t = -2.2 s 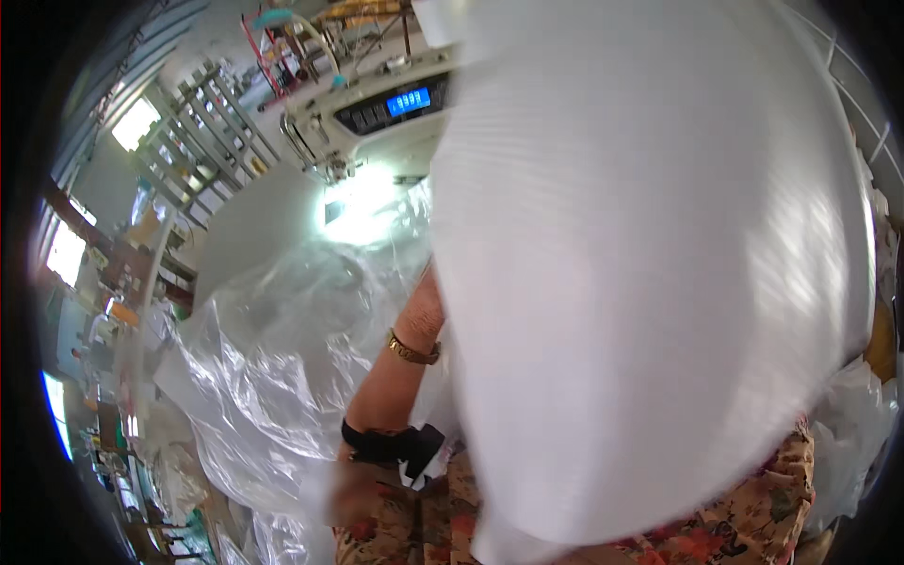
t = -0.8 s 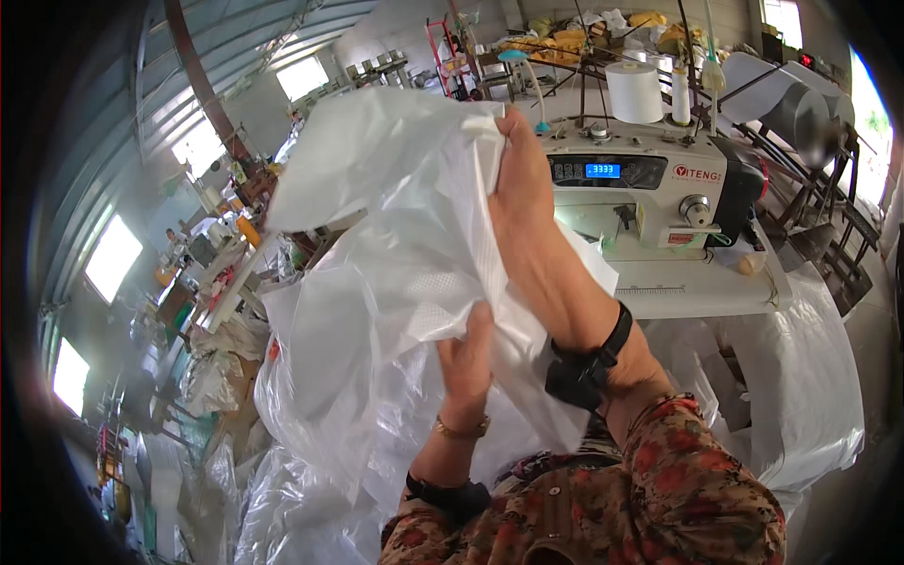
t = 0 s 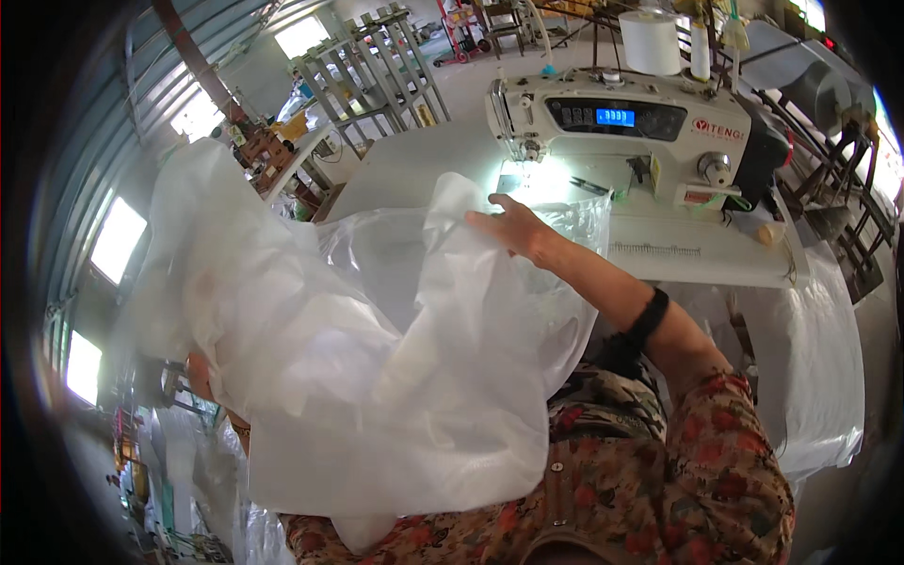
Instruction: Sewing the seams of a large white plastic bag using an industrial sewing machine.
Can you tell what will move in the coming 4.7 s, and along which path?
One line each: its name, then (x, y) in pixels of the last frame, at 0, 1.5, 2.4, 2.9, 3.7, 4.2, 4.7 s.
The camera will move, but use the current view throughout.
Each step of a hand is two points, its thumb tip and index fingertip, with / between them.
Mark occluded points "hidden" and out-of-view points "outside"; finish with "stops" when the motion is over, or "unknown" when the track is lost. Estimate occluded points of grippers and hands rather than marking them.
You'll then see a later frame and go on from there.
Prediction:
large white plastic bag: (367, 360) (434, 306) (412, 323) (410, 332) (434, 320) (443, 313) (427, 323)
clear plastic liner bag: (388, 254) (569, 243) hidden hidden hidden hidden hidden
left hand: (220, 318)/(241, 308) (572, 247)/(569, 240) (562, 235)/(557, 229) (545, 208)/(540, 204) (485, 143)/(469, 156) (498, 159)/(493, 168) (520, 173)/(507, 194)
right hand: (464, 218)/(493, 203) (603, 223)/(606, 217) (566, 241)/(559, 239) (556, 225)/(552, 231) (523, 388)/(514, 374) (512, 193)/(512, 185) (523, 228)/(531, 197)

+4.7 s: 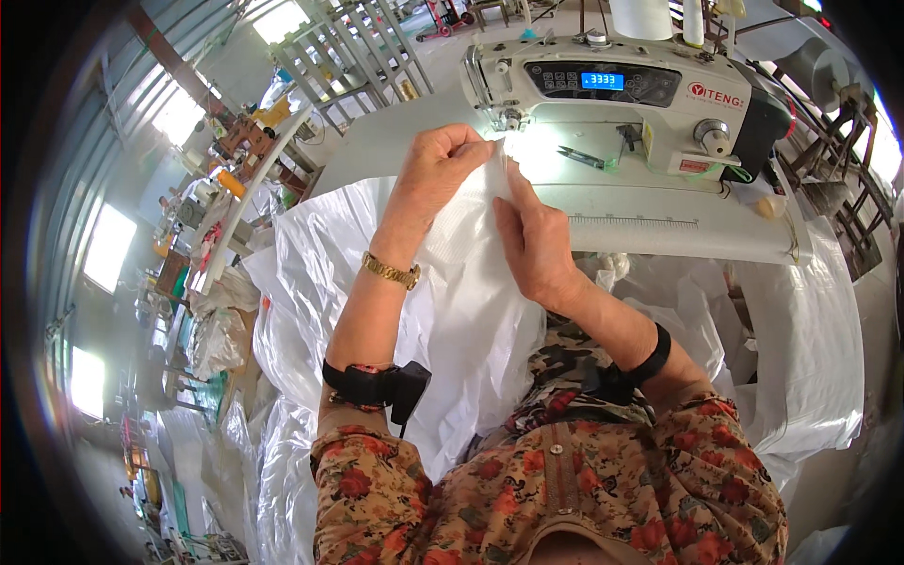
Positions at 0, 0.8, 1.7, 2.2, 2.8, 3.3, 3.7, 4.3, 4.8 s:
large white plastic bag: (403, 311) (393, 294) (387, 279) (394, 278) (389, 277) (395, 257) (392, 257) (392, 245) (390, 248)
left hand: (493, 142)/(480, 166) (503, 151)/(488, 163) (506, 154)/(498, 168) (514, 166)/(514, 167) (519, 203)/(508, 178) (516, 195)/(512, 178) (515, 189)/(508, 175) (514, 185)/(508, 178) (504, 190)/(505, 184)
right hand: (499, 202)/(506, 169) (516, 213)/(524, 185) (527, 201)/(520, 153) (532, 181)/(520, 173) (524, 184)/(520, 172) (519, 176)/(521, 169) (520, 177)/(525, 176) (525, 139)/(533, 136) (525, 136)/(534, 129)

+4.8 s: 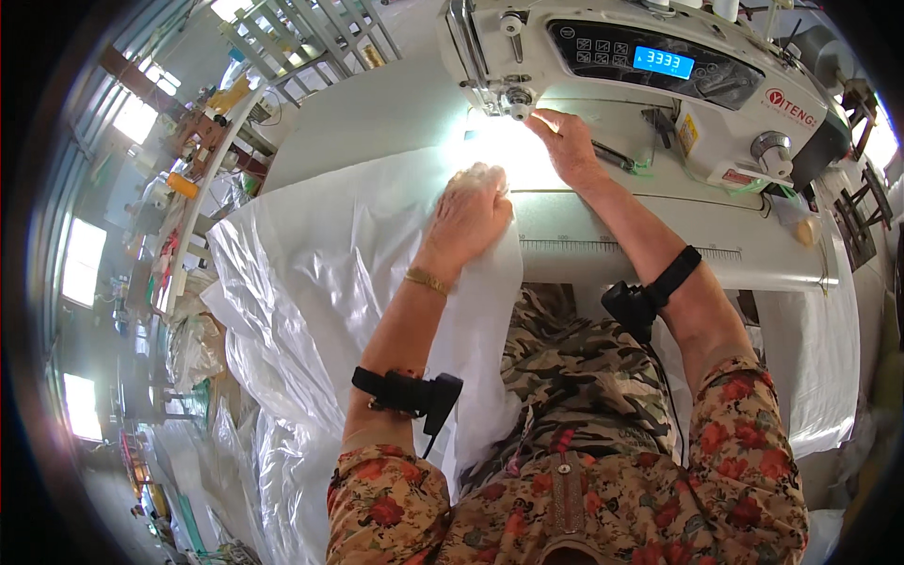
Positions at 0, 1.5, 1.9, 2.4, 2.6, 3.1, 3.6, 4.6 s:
large white plastic bag: (353, 282) (366, 323) (367, 321) (361, 335) (355, 370) (344, 386) (342, 420) (342, 406)
clear plastic liner bag: hidden hidden hidden (526, 346) (521, 372) (492, 381) (487, 450) (499, 402)
left hand: (497, 195)/(497, 185) (402, 213)/(385, 180) (397, 218)/(383, 189) (398, 264)/(386, 240) (473, 379)/(449, 346) (366, 421)/(370, 423) (354, 420)/(362, 417) (385, 426)/(391, 422)
right hand: (524, 120)/(532, 109) (481, 425)/(475, 415) (515, 379)/(509, 373) (603, 402)/(600, 388) (554, 386)/(558, 369) (505, 414)/(498, 415) (503, 368)/(511, 347) (459, 477)/(453, 466)

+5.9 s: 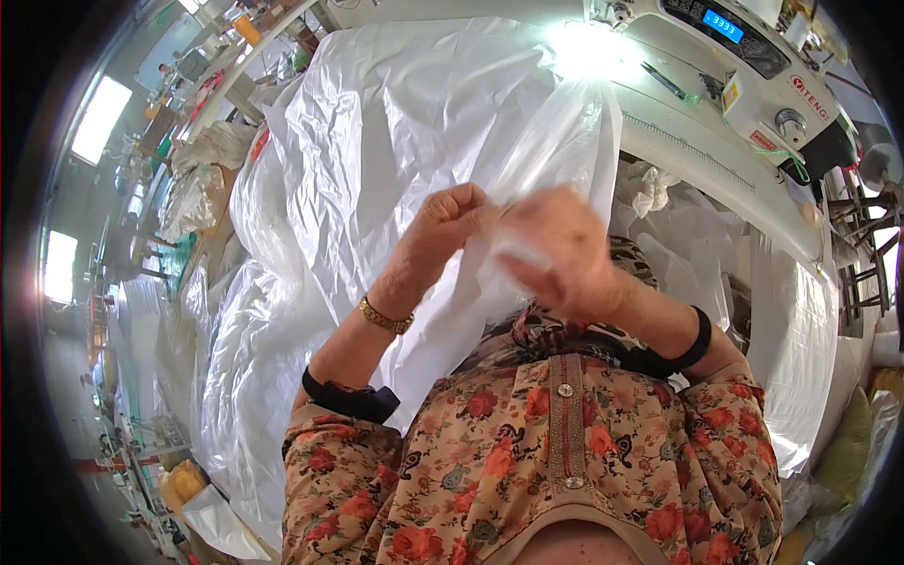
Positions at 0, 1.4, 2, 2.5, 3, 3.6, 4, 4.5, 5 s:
large white plastic bag: (403, 177) (402, 173) (415, 154) (436, 86) (399, 130) (419, 160) (421, 163) (423, 160) (419, 168)
clear plastic liner bag: (572, 162) (545, 229) hidden hidden hidden hidden hidden hidden hidden
left hand: (495, 208)/(492, 224) (489, 223)/(477, 229) (522, 236)/(513, 245) (498, 146)/(481, 148) (497, 249)/(495, 249) (551, 251)/(548, 247) (569, 265)/(568, 258) (562, 268)/(556, 263) (565, 272)/(563, 265)
right hand: (502, 263)/(496, 225) (583, 300)/(584, 290) (520, 307)/(513, 293) (462, 132)/(463, 115) (569, 138)/(572, 153) (594, 65)/(605, 68) (604, 72)/(606, 69) (593, 97)/(608, 95) (601, 117)/(612, 111)

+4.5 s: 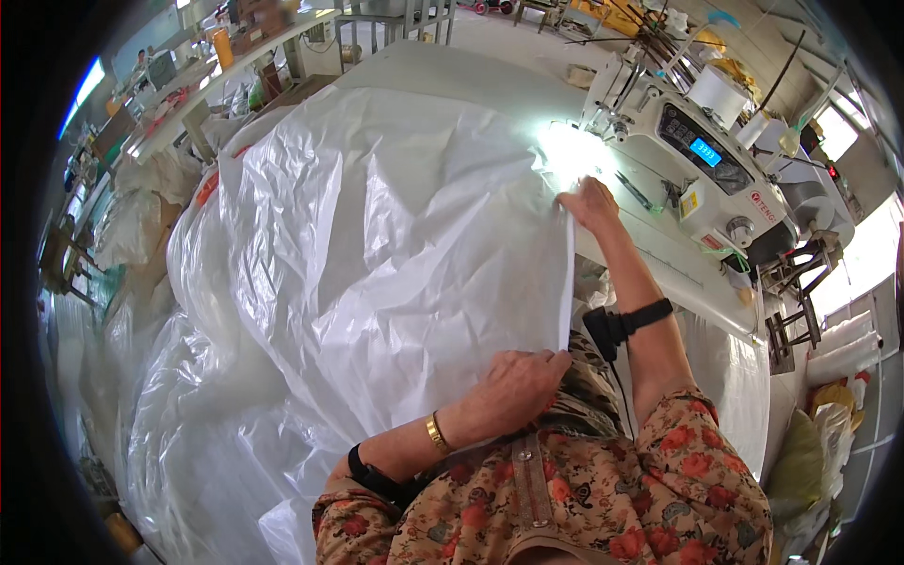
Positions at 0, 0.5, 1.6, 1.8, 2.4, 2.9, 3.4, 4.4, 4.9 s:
left hand: (553, 376)/(547, 371) (550, 377)/(548, 371) (549, 367)/(546, 364) (559, 370)/(555, 366) (562, 366)/(558, 361) (554, 375)/(553, 370) (543, 375)/(544, 370) (537, 327)/(533, 328) (526, 319)/(521, 323)
right hand: (566, 201)/(577, 198) (575, 224)/(583, 217) (576, 180)/(587, 178) (579, 170)/(596, 182) (577, 181)/(578, 175) (580, 181)/(579, 183) (572, 187)/(575, 190) (572, 189)/(580, 184) (505, 381)/(489, 369)

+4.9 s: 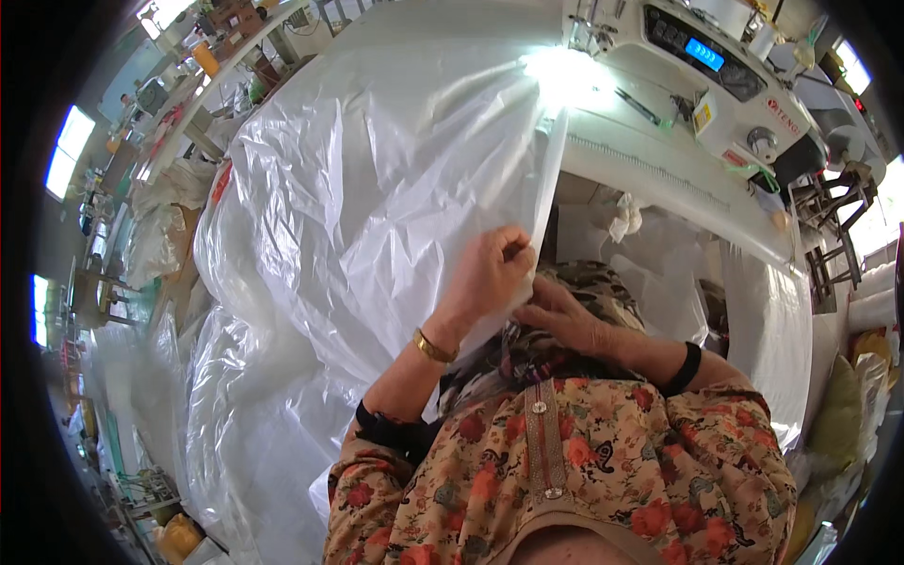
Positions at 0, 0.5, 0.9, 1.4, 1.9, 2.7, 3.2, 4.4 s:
large white plastic bag: (388, 205) (394, 225) (393, 227) (396, 223) (396, 217) (389, 233) stops
clear plastic liner bag: hidden (527, 262) (498, 270) (524, 251) (534, 258) (517, 262) (515, 280) (510, 259)
left hand: (530, 251)/(525, 256) (516, 263)/(508, 262) (462, 237)/(441, 235) (481, 235)/(461, 237) (469, 284)/(459, 269) (429, 226)/(445, 241) (428, 299)/(420, 290) (414, 281)/(402, 289)
right hand: (513, 319)/(498, 308) (516, 317)/(510, 319) (505, 311)/(513, 328) (514, 297)/(511, 292) (468, 335)/(465, 317) (479, 329)/(476, 343) (508, 337)/(507, 339) (480, 348)/(490, 339)

